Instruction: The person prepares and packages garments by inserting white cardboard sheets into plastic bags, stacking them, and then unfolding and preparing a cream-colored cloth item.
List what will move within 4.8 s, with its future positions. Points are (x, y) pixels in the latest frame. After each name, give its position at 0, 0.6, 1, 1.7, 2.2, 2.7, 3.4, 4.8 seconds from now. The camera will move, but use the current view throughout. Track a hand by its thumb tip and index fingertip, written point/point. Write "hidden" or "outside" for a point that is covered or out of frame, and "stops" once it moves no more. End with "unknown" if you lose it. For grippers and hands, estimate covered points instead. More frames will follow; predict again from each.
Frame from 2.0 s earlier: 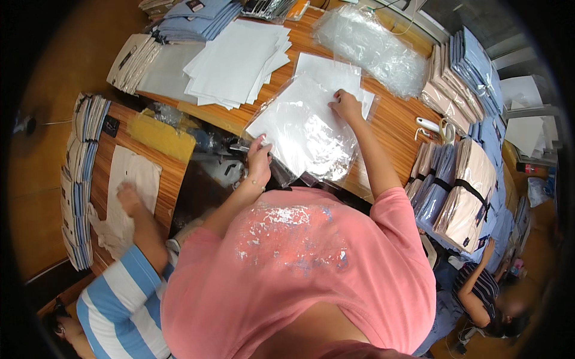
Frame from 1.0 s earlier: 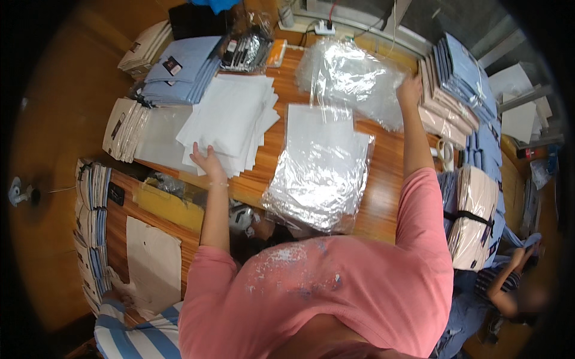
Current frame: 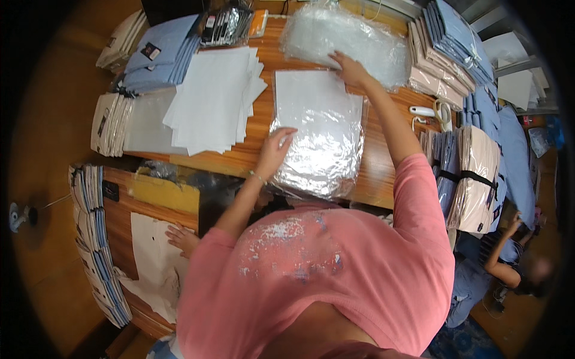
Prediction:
clear plastic bag: (343, 43) (359, 70) stops
white cardboard sheet: (316, 118) (308, 115) (307, 114) (308, 113) (311, 113) (311, 113) (311, 113) (266, 145)
clear plastic bag: (316, 133) (306, 130) (306, 130) (308, 134) (313, 134) (312, 137) (313, 139) (281, 152)
left hand: (291, 137)/(294, 131) (326, 122)/(328, 107) (325, 121)/(327, 106) (327, 124)/(326, 104) (321, 141)/(323, 120) (309, 184)/(313, 180) (292, 178)/(281, 172) (254, 183)/(244, 167)
right hand: (336, 72)/(327, 60) (322, 154)/(315, 143) (322, 156)/(318, 148) (328, 179)/(322, 174) (326, 188)/(325, 184) (350, 180)/(346, 174) (346, 168)/(352, 160) (305, 121)/(312, 104)

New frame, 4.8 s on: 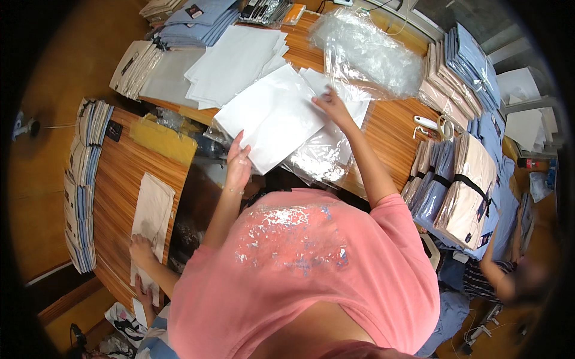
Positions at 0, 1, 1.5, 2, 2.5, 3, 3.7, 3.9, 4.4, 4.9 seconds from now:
white cardboard sheet: (271, 117) (229, 66) stops
clear plastic bag: (283, 121) (367, 56) (387, 42) (384, 40) (390, 89) stops
white cardboard sheet: (331, 117) (331, 117) (331, 117) (331, 117) (331, 117) (326, 99) (326, 101) (324, 100) (330, 107) (330, 107)
clear plastic bag: (325, 136) (325, 136) (325, 136) (325, 136) (326, 110) (323, 114) (324, 115) (322, 118) (325, 115) (328, 120)
left hand: (250, 146)/(246, 130) (356, 108)/(367, 87) (340, 72)/(357, 59) (333, 41)/(340, 22) (328, 110)/(337, 100) (332, 119)/(338, 100) (333, 120)/(339, 99) (330, 115)/(335, 96) (309, 167)/(314, 162) (302, 169)/(308, 165)
right hand: (312, 101)/(322, 90) (405, 73)/(414, 71) (379, 91)/(387, 68) (371, 83)/(382, 68) (338, 119)/(338, 104) (328, 135)/(329, 134) (331, 158)/(327, 153) (330, 178)/(325, 172) (333, 172)/(327, 159) (350, 178)/(349, 172)

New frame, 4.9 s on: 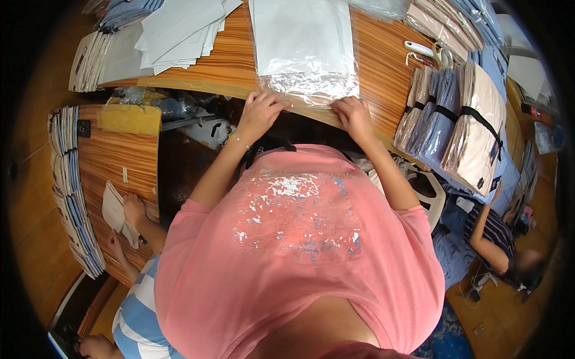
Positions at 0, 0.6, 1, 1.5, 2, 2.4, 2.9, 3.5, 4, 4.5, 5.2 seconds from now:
white cardboard sheet: (298, 32) (298, 32) (298, 32) (298, 32) (278, 58) (266, 58) (207, 0) (180, 17) stops
clear plastic bag: (301, 49) (301, 53) (303, 54) (301, 48) (278, 70) (281, 62) outside outside (370, 1) stops
white cardboard sheet: hidden hidden hidden hidden (279, 10) (279, 10) (279, 10) (279, 10) (286, 25) (289, 31) (292, 29)
left hand: (278, 109)/(285, 103) (272, 107)/(264, 106) (273, 105)/(245, 81) (299, 98)/(305, 93) (258, 85)/(251, 77) (254, 83)/(248, 70) (175, 27)/(173, 18) (229, 10)/outside (299, 61)/(307, 46) (301, 63)/(305, 41) (309, 63)/(316, 47)
right hand: (337, 112)/(335, 106) (337, 106)/(341, 101) (344, 104)/(368, 80) (310, 81)/(308, 75) (289, 60)/(289, 57) (313, 37)/(319, 32) outside outside (302, 95)/(296, 85) (297, 81)/(296, 77) (305, 108)/(301, 103)

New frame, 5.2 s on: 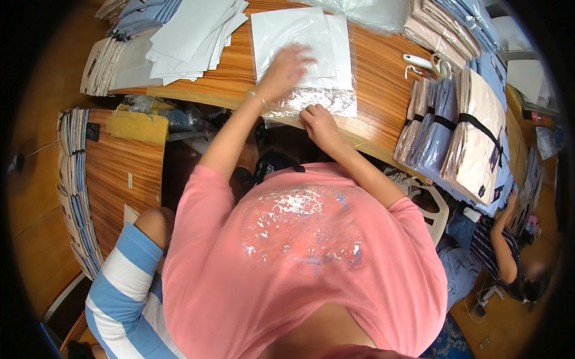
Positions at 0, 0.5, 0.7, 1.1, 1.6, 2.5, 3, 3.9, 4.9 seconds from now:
white cardboard sheet: (293, 45) (284, 48) (287, 45) (284, 48) (289, 46) (289, 46) (289, 46) (289, 46) (267, 58)
clear plastic bag: (296, 63) (290, 68) (292, 65) (292, 67) (296, 63) (298, 64) (297, 63) (296, 61) (265, 69)
left hand: (309, 78)/(316, 62) (314, 94)/(323, 78) (314, 94)/(324, 77) (315, 94)/(323, 78) (324, 108)/(335, 97) (320, 113)/(333, 98) (280, 119)/(279, 115) (270, 111)/(257, 104) (237, 103)/(234, 92)
right hand: (307, 122)/(302, 118) (320, 115)/(310, 104) (327, 106)/(316, 93) (336, 108)/(336, 106) (345, 111)/(345, 114) (345, 112)/(341, 107) (343, 106)/(344, 103) (345, 100)/(353, 89) (254, 78)/(256, 79)

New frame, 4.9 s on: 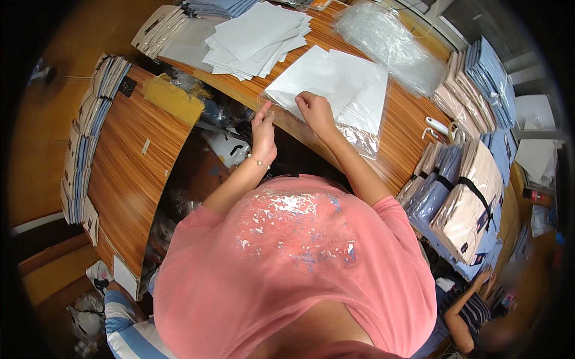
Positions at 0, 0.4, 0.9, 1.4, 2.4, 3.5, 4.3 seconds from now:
white cardboard sheet: (313, 85) (293, 98) (288, 63) (261, 29) (255, 32) stops
clear plastic bag: (306, 94) (288, 95) (267, 48) (380, 38) (390, 55) stops
white cardboard sheet: (361, 94) (361, 94) (361, 94) (361, 94) (347, 87) (354, 86) (345, 93)
clear plastic bag: (359, 109) (359, 109) (359, 109) (359, 109) (347, 87) (348, 102) (337, 111)
left hand: (274, 115)/(274, 104) (271, 114)/(266, 109) (251, 94)/(239, 81) (232, 44)/(229, 41) (350, 112)/(360, 93) (348, 86)/(350, 86) (325, 123)/(326, 112)
right hand: (297, 99)/(297, 100) (334, 82)/(340, 80) (342, 56)/(343, 57) (426, 63)/(427, 63) (334, 129)/(333, 126) (332, 132)/(334, 128) (327, 105)/(330, 106)

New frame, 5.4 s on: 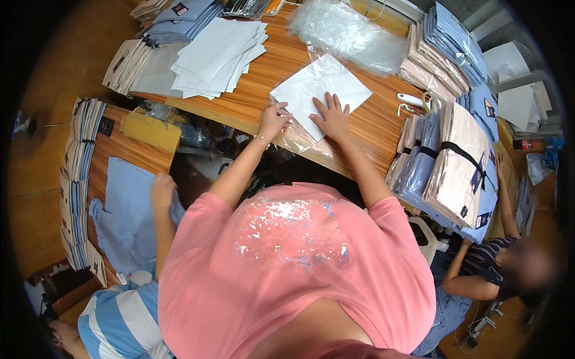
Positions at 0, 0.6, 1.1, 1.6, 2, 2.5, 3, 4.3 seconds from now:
white cardboard sheet: (321, 95) (322, 84) (326, 94) (326, 94) (326, 94) (326, 94) (325, 99) (205, 65)
clear plastic bag: (314, 106) (310, 104) (319, 106) (322, 107) (322, 109) (320, 109) (315, 108) (333, 52)
left hand: (292, 115)/(289, 104) (289, 139)/(298, 128) (291, 157)/(299, 147) (278, 138)/(277, 135) (279, 138)/(271, 135) (270, 147)/(283, 141) (299, 132)/(300, 123) (175, 64)/(161, 63)
right hand: (311, 116)/(315, 99) (316, 115)/(317, 100) (316, 169)/(318, 153) (328, 157)/(330, 158) (331, 154)/(341, 151) (321, 176)/(327, 155) (314, 125)/(315, 127) (370, 44)/(371, 47)

